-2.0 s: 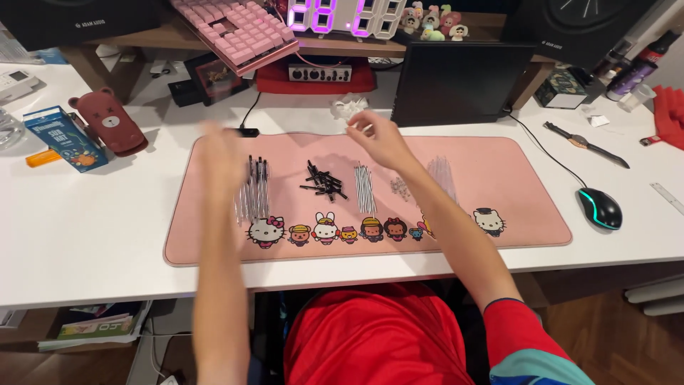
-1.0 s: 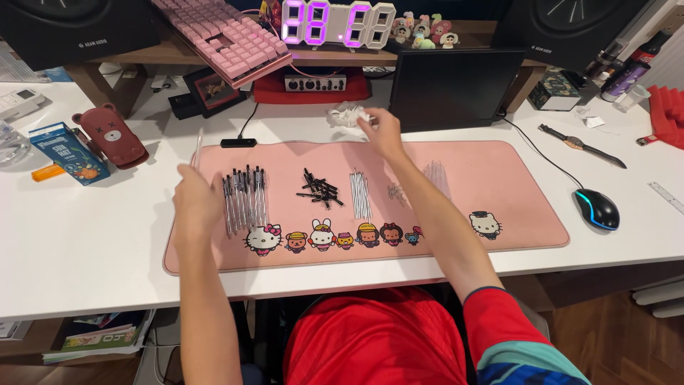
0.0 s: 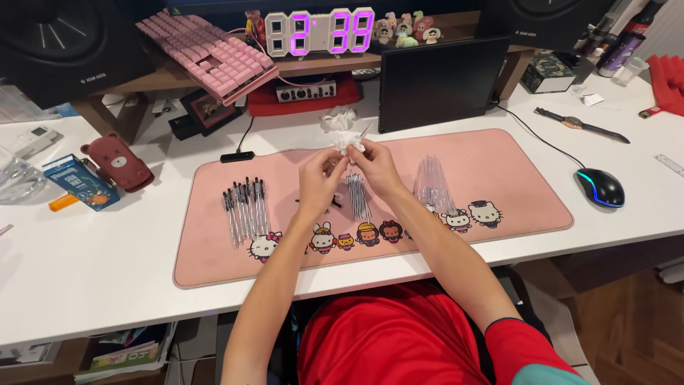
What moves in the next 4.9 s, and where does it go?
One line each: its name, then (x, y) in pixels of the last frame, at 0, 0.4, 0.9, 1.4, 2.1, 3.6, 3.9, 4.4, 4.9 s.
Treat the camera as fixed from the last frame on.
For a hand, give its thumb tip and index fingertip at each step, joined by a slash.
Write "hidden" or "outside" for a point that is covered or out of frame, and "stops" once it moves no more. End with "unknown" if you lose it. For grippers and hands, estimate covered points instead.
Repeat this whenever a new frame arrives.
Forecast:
crumpled white tissue: (344, 140) (348, 140) (356, 134) (351, 137) (347, 143) (359, 133) (362, 131) (374, 127) (348, 142)
left hand: (347, 158)/(345, 158) (346, 157)/(341, 157) (349, 159)/(345, 159) (343, 155)/(346, 166) (332, 152)/(341, 167) (344, 157)/(344, 163) (344, 157)/(342, 164) (350, 162)/(346, 168) (344, 157)/(341, 166)
right hand: (344, 146)/(342, 145) (350, 145)/(350, 148) (359, 132)/(358, 137) (351, 140)/(351, 144) (339, 150)/(341, 152) (353, 135)/(353, 139) (355, 137)/(354, 140) (372, 124)/(370, 129) (341, 145)/(341, 146)

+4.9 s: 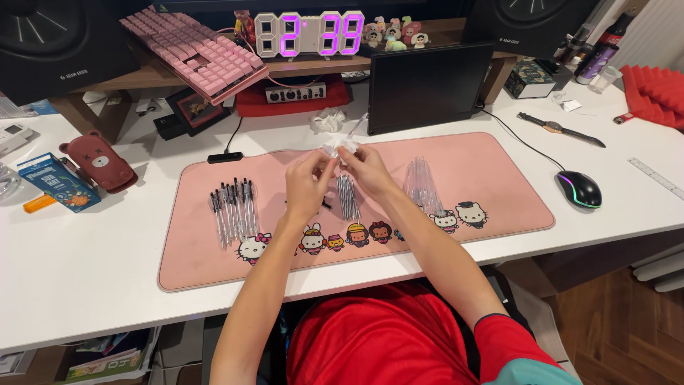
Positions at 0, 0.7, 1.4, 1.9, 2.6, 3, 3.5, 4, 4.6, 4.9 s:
clear plastic pen barrel: (349, 135) (350, 141) (348, 144) (341, 151) (345, 154) (333, 168) (295, 132) (327, 142) (333, 144) (336, 148)
crumpled white tissue: (340, 143) (349, 140) (350, 139) (361, 133) (361, 136) (341, 144) (354, 138) (340, 147) (341, 152) (345, 152)
left hand: (336, 158)/(333, 167) (339, 163)/(335, 171) (336, 162)/(331, 169) (333, 165)/(327, 163) (345, 168)/(338, 160) (341, 160)/(341, 151) (303, 141)/(308, 139) (325, 151)/(323, 155) (328, 155)/(326, 159) (332, 156)/(336, 156)
right hand: (333, 146)/(333, 147) (345, 142)/(344, 144) (346, 144)/(346, 147) (356, 132)/(355, 137) (359, 131)/(357, 137) (346, 137)/(345, 148) (352, 137)/(355, 135) (344, 139)/(336, 141) (335, 147)/(332, 142) (339, 146)/(337, 141)

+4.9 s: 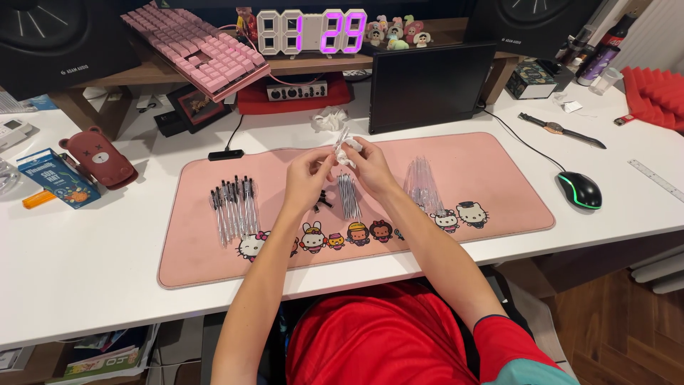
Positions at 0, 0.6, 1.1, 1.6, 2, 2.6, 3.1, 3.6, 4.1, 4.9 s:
clear plastic pen barrel: (338, 147) (346, 140) (344, 132) (347, 125) (352, 138) (336, 131) (348, 144) (350, 144) (346, 144) (343, 139)
crumpled white tissue: (346, 151) (354, 142) (345, 154) (344, 157) (358, 143) (357, 134) (365, 138) (367, 134) (352, 146) (346, 157)
left hand: (334, 155)/(338, 155) (335, 157)/(339, 164) (339, 162)/(338, 163) (334, 160)/(335, 158) (340, 169)/(337, 166) (328, 155)/(324, 154) (338, 164)/(333, 161) (336, 164)/(341, 165) stops
right hand: (340, 144)/(338, 140) (348, 138)/(347, 133) (336, 148)/(336, 143) (334, 151)/(334, 146) (352, 136)/(350, 132) (360, 129)/(358, 130) (359, 129)/(357, 130) (365, 126)/(362, 126) (346, 137)/(347, 141) (335, 148)/(339, 151)

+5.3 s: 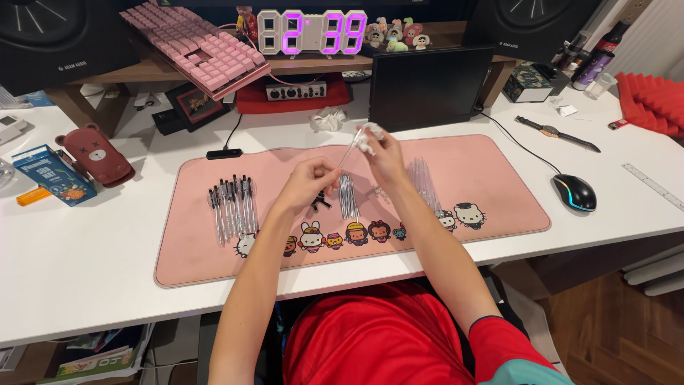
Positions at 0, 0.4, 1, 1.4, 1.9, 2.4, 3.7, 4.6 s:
clear plastic pen barrel: (349, 150) (328, 137) (311, 127) (307, 127) (306, 127) (310, 128) (352, 150) (360, 155)
crumpled white tissue: (368, 137) (425, 136) (370, 138) (333, 129) stops
left hand: (340, 173)/(341, 173) (323, 157)/(325, 156) (313, 148)/(311, 144) (314, 150)/(311, 146) (311, 149)/(309, 146) (314, 149)/(312, 146) (338, 167)/(344, 165) (344, 174)/(351, 169)
right hand: (363, 128)/(362, 126) (416, 142)/(420, 128) (368, 143)/(365, 131) (376, 165)/(377, 160) (392, 178)/(395, 180) (389, 180)/(393, 181) (371, 133)/(373, 127) (377, 133)/(378, 127)

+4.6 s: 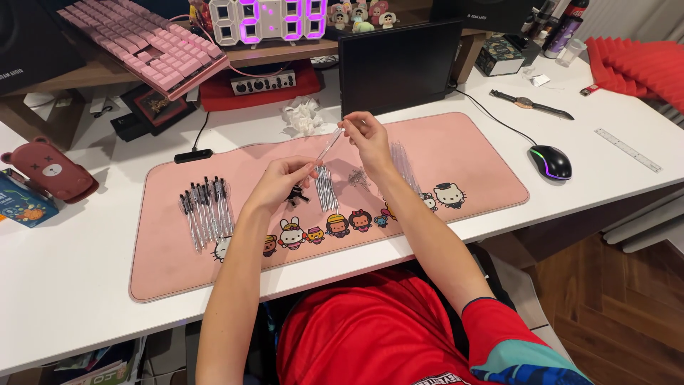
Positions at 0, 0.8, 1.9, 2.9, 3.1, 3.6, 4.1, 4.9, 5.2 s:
clear plastic pen barrel: (329, 147) (326, 148) (328, 148) (324, 143) (322, 144) (320, 152) (315, 155) hidden hidden
small silver pen tip: (343, 129) (342, 130) (344, 129) (339, 125) (336, 125) (329, 134) (319, 143) hidden hidden
left hand: (313, 168)/(321, 162) (312, 167)/(320, 161) (313, 166)/(320, 160) (310, 164)/(318, 158) (309, 162)/(317, 158) (316, 169)/(322, 163) (318, 164)/(323, 162) (249, 172)/(242, 165) (248, 182)/(248, 174)
right hand: (345, 122)/(346, 116) (343, 122)/(344, 118) (346, 120)/(347, 117) (342, 123)/(338, 122) (341, 124)/(335, 122) (333, 131)/(331, 122) (317, 146)/(314, 135) (318, 175)/(334, 179) (322, 174)/(332, 179)

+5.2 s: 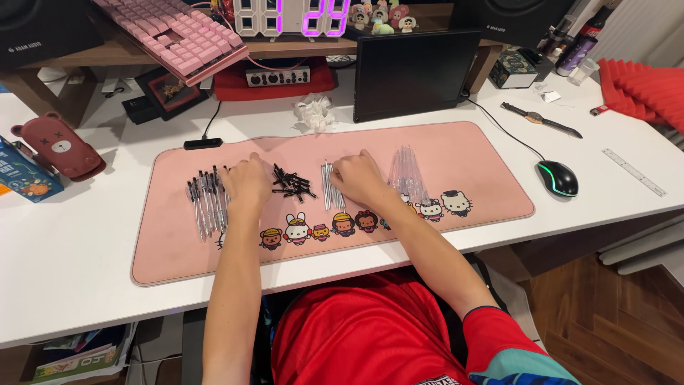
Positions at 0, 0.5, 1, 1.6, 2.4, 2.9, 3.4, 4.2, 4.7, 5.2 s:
crumpled white tissue: (315, 118) (315, 118) (315, 118) (315, 118) (307, 125) (313, 125) (320, 133) (323, 134) (320, 135) (330, 128)
thin white pen refill: hidden hidden hidden (318, 142) (262, 107) (305, 117) (317, 126) (321, 130) (320, 132) (328, 131)
left hand: (257, 175)/(256, 167) (268, 179)/(264, 166) (264, 177)/(257, 165) (319, 150)/(320, 157) (271, 130)/(281, 132) (306, 143)/(305, 137) (316, 150)/(317, 151) (319, 152)/(319, 150) (315, 152)/(313, 151) (319, 154)/(318, 155)
right hand: (331, 174)/(341, 179) (333, 175)/(340, 178) (333, 167)/(342, 175) (322, 124)/(320, 131) (318, 130)/(317, 125) (313, 134)/(316, 122) (316, 142)/(317, 124) (319, 138)/(325, 121) (315, 143)/(323, 124) (328, 133)/(336, 119)

